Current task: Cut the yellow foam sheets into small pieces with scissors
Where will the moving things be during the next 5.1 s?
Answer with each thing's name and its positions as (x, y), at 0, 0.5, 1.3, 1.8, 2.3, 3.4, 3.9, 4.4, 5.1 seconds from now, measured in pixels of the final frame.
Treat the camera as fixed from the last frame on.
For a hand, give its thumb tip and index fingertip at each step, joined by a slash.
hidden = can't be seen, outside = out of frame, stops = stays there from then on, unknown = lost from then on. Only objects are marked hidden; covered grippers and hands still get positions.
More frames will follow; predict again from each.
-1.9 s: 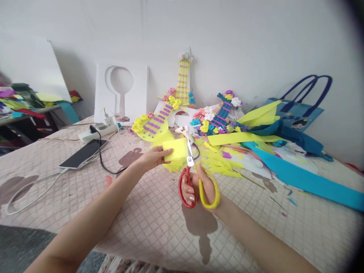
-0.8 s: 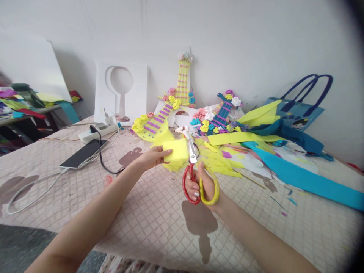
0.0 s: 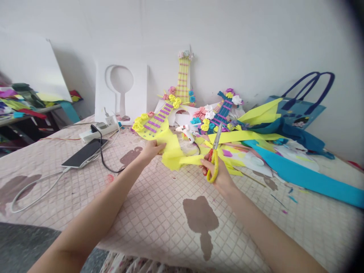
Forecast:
scissors with red and yellow handles: (214, 155) (217, 153) (203, 160) (202, 160) (208, 158) (187, 179) (187, 178) (190, 175) (190, 175)
yellow foam strip: (191, 160) (193, 159) (184, 181) (181, 180) (186, 165) (165, 142) (166, 143) (170, 145) (171, 146)
left hand: (170, 146)/(167, 147) (172, 147)/(169, 145) (187, 175)/(187, 167) (188, 172)/(188, 165) (187, 163)/(188, 161) (165, 143)/(163, 140) (167, 143)/(164, 141) (171, 148)/(170, 143) (172, 149)/(172, 145)
right hand: (200, 160)/(207, 159) (202, 159)/(209, 158) (193, 164)/(196, 166) (191, 168)/(197, 168) (196, 162)/(202, 163) (187, 172)/(180, 188) (188, 171)/(181, 187) (191, 168)/(183, 184) (193, 167)/(184, 184)

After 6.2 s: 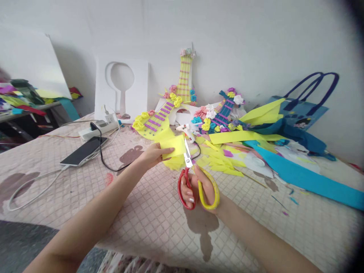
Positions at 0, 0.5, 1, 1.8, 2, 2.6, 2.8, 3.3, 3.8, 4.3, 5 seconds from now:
scissors with red and yellow handles: (192, 175) (193, 174) (194, 174) (209, 160) (208, 160) (212, 158) (215, 157) (212, 158) (202, 161) (199, 162) (208, 162)
yellow foam strip: (173, 146) (174, 146) (176, 149) (179, 155) (183, 161) (188, 161) (189, 158) (185, 158) (183, 183) (180, 178) (177, 152)
left hand: (175, 150)/(176, 147) (175, 150)/(176, 147) (177, 154)/(179, 149) (179, 158)/(180, 154) (180, 161)/(181, 159) (170, 145)/(165, 139) (173, 144)/(170, 140) (182, 155)/(181, 149) (189, 176)/(191, 163) (189, 173)/(189, 163) (179, 154)/(179, 150)
right hand: (195, 165)/(186, 183) (196, 165)/(188, 183) (199, 163)/(187, 182) (199, 159)/(201, 165) (194, 166)/(200, 166) (198, 164)/(204, 162) (200, 161)/(207, 161) (202, 158)/(203, 162) (191, 169)/(196, 167) (189, 173)/(194, 169) (202, 157)/(197, 164)

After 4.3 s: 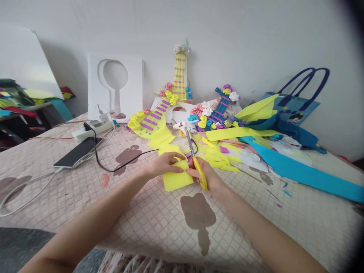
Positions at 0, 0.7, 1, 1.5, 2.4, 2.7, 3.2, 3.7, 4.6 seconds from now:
scissors with red and yellow handles: (196, 159) (204, 159) (189, 170) (184, 176) (184, 176) (185, 174) (187, 171) stops
yellow foam strip: (177, 176) (174, 150) (164, 142) (162, 140) (161, 139) (163, 140) (166, 141) stops
left hand: (185, 171)/(186, 161) (176, 152)/(176, 149) (165, 143)/(166, 141) (164, 141)/(162, 138) (163, 140)/(161, 137) (164, 140)/(162, 138) (169, 146)/(169, 142) stops
right hand: (186, 170)/(191, 166) (199, 154)/(194, 161) (192, 164)/(181, 179) (186, 168)/(178, 186) (186, 169)/(177, 185) (187, 167)/(179, 185) (190, 164)/(180, 180) (193, 163)/(182, 181) (193, 163)/(184, 182)

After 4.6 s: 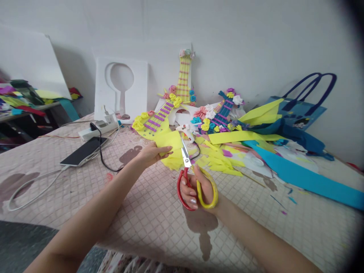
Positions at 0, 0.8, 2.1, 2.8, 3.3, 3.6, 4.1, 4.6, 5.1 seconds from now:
scissors with red and yellow handles: (191, 174) (192, 175) (193, 173) (207, 161) (204, 162) (205, 162) (208, 160) (203, 162) (202, 162)
yellow foam strip: (170, 143) (172, 146) (175, 150) (181, 159) (182, 169) (183, 168) (184, 156) (187, 181) (182, 183)
left hand: (172, 149)/(171, 145) (174, 152)/(174, 149) (177, 158)/(178, 153) (180, 159)/(182, 159) (170, 149)/(165, 146) (170, 148)/(165, 137) (184, 157)/(186, 158) (186, 178)/(185, 172) (187, 173)/(186, 171)
right hand: (196, 166)/(186, 184) (198, 164)/(189, 184) (203, 161)/(189, 181) (193, 166)/(199, 166) (191, 169)/(197, 167) (192, 169)/(198, 167) (194, 164)/(201, 165) (192, 166)/(195, 168) (190, 168)/(195, 168)

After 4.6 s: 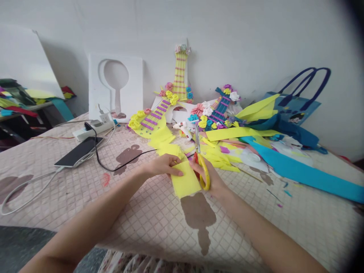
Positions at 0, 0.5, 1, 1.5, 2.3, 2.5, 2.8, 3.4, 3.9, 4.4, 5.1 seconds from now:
scissors with red and yellow handles: (201, 159) (199, 159) (198, 159) (206, 156) (208, 155) (208, 156) (197, 169) (187, 176) (188, 174) stops
yellow foam strip: (185, 179) (180, 181) (179, 179) (186, 165) (185, 161) (183, 159) (172, 145) (166, 140) stops
left hand: (184, 175)/(183, 170) (185, 171)/(184, 169) (185, 163)/(179, 167) (183, 165)/(179, 164) (182, 159)/(183, 158) (184, 161)/(185, 159) (172, 147)/(170, 145) (166, 142)/(165, 141) (170, 146)/(169, 143) (169, 148)/(170, 145) (167, 148)/(169, 144)
right hand: (190, 163)/(193, 165) (187, 166)/(193, 165) (187, 168)/(192, 166) (194, 159)/(199, 161) (194, 159)/(201, 160) (195, 159)/(200, 160) (197, 160)/(186, 169) (191, 166)/(178, 185) (193, 164)/(179, 184) (194, 163)/(181, 181) (193, 163)/(184, 182)

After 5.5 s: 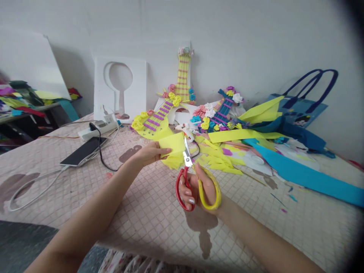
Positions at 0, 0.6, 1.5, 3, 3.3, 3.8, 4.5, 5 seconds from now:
scissors with red and yellow handles: (192, 174) (192, 175) (193, 174) (206, 159) (201, 161) (190, 170) (196, 164) (199, 163)
yellow foam strip: (172, 144) (172, 144) (174, 147) (167, 146) (164, 135) stops
left hand: (171, 152)/(173, 147) (171, 152)/(174, 147) (172, 155)/(176, 150) (171, 151)/(167, 145) (161, 146)/(157, 137) (157, 139)/(155, 136) (173, 153)/(171, 146) (174, 163)/(175, 151)
right hand: (196, 164)/(185, 183) (197, 163)/(188, 183) (199, 163)/(188, 182) (210, 151)/(200, 165) (199, 159)/(196, 169) (186, 179)/(191, 177) (189, 174)/(197, 173) (193, 169)/(199, 171)

